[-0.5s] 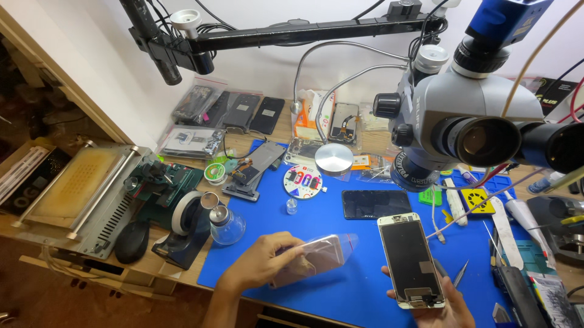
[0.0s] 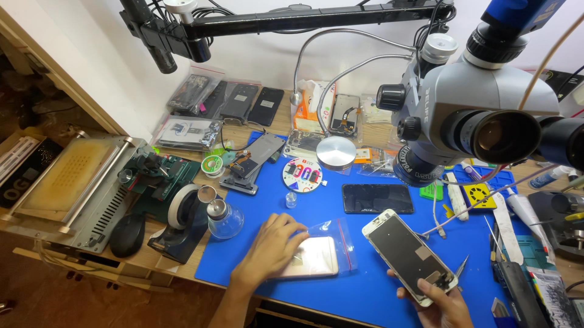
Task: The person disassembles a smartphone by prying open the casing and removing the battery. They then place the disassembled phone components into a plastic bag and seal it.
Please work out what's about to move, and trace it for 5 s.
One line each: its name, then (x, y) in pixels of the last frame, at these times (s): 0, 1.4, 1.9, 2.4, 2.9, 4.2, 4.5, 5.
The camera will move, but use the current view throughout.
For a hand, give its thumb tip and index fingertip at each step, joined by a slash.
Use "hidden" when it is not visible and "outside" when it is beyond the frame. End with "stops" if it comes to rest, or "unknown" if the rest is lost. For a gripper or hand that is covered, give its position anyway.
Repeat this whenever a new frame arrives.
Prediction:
clear zip bag with rose-gold phone body: (308, 253) (296, 252) (295, 253) (298, 254) (306, 257) (316, 244) (303, 251) (301, 257)
white-framed phone screen assembly: (409, 256) (384, 254) (362, 254) (356, 253) (326, 252) (316, 248) (307, 257) (300, 262)
left hand: (305, 234)/(307, 231) (352, 279)/(341, 219) (343, 262)/(330, 262) (351, 265)/(340, 269) (358, 267)/(350, 275) (304, 235)/(301, 230) (293, 256)/(294, 218) (277, 236)/(280, 233)
right hand: (417, 279)/(415, 254) (402, 257)/(402, 243) (373, 260)/(375, 240) (392, 247)/(381, 240) (367, 255)/(358, 252) (343, 242)/(335, 237) (327, 252)/(319, 245) (343, 250)/(341, 247)

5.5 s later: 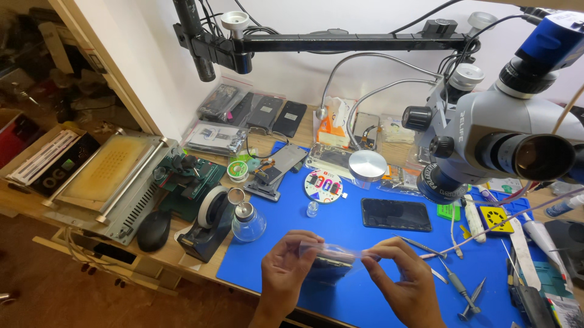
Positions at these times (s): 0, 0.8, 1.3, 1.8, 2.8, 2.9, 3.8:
clear zip bag with rose-gold phone body: (328, 265) (334, 268) (342, 273) (348, 277) (324, 264) (329, 257) (284, 117)
white-framed phone screen assembly: (328, 269) (334, 273) hidden hidden (321, 271) (326, 266) (283, 118)
left hand: (313, 249)/(316, 245) (322, 256)/(323, 244) (334, 263)/(337, 265) (343, 267)/(345, 265) (292, 231)/(294, 227) (280, 232)/(270, 202) (307, 239)/(313, 234)
right hand: (364, 260)/(366, 258) (361, 263)/(364, 265) (355, 273)/(357, 255) (356, 272)/(361, 271) (321, 288)/(325, 266) (328, 279)/(327, 258) (285, 118)/(290, 125)

